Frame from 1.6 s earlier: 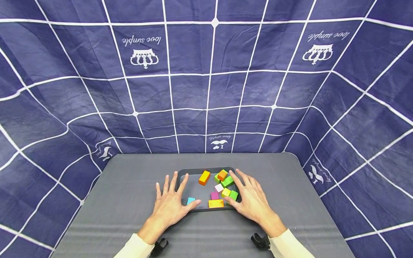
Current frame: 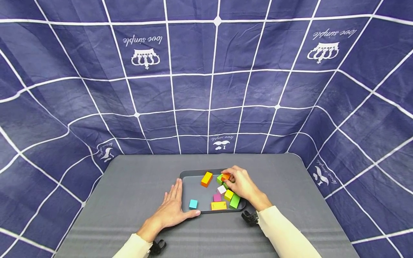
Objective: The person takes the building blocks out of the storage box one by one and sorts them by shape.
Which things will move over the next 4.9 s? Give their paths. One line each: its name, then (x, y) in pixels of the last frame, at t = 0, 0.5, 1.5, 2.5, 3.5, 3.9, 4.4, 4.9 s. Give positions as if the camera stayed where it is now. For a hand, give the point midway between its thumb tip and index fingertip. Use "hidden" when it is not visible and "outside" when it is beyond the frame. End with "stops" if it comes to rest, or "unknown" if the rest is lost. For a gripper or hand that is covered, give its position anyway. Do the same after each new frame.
orange cube block: (226, 177) (234, 173) (246, 176) stops
right hand: (221, 179) (232, 174) (244, 178) (234, 181) (226, 197) stops

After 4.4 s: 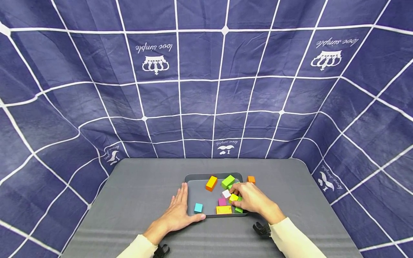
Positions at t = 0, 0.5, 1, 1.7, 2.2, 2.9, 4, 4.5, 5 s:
yellow cube block: (234, 199) (234, 197) (234, 197) (235, 194) (237, 190) (244, 183) (258, 177) (261, 178) (260, 180)
right hand: (229, 201) (229, 201) (230, 200) (232, 196) (234, 192) (242, 185) (256, 178) (259, 179) (257, 182)

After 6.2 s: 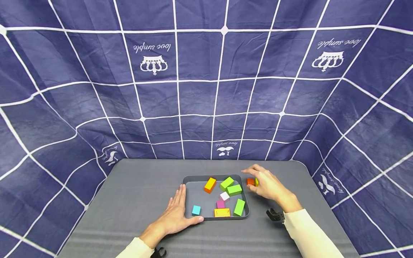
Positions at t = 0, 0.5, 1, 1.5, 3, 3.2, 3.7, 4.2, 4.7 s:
pale pink cube block: (225, 196) (225, 196) (225, 196) (225, 196) (226, 197) (227, 197) (228, 195) (231, 191) (235, 188)
right hand: (244, 181) (233, 190) (225, 198) (222, 201) (223, 200) (223, 199) (226, 197) (230, 192) (234, 190)

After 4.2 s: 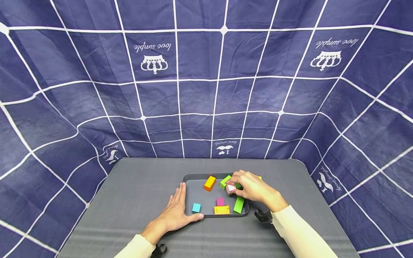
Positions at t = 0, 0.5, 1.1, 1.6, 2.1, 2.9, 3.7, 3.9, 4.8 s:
pale pink cube block: (230, 188) (235, 186) (245, 182) (257, 178) (266, 177) (268, 180) stops
right hand: (229, 190) (233, 187) (244, 183) (256, 180) (264, 178) (267, 182) (266, 183) (266, 184) (245, 185)

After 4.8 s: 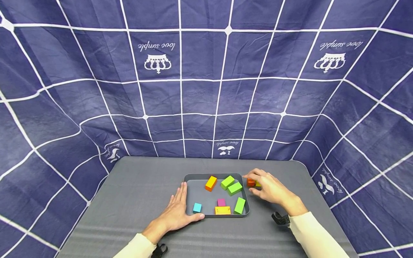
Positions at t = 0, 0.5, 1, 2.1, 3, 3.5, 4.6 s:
magenta cube block: (221, 203) (221, 203) (221, 203) (222, 200) (227, 194) (231, 189) (248, 181)
right hand: (246, 186) (228, 196) (220, 204) (218, 203) (221, 198) (227, 192) (247, 183)

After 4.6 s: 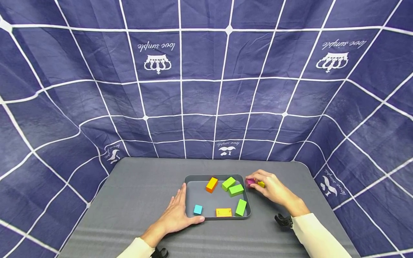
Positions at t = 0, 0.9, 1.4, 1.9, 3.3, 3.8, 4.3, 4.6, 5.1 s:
magenta cube block: (250, 182) (270, 179) (276, 180) (278, 182) stops
right hand: (248, 184) (269, 182) (275, 182) (278, 183) (278, 184) (270, 185) (258, 186) (251, 188) (232, 195)

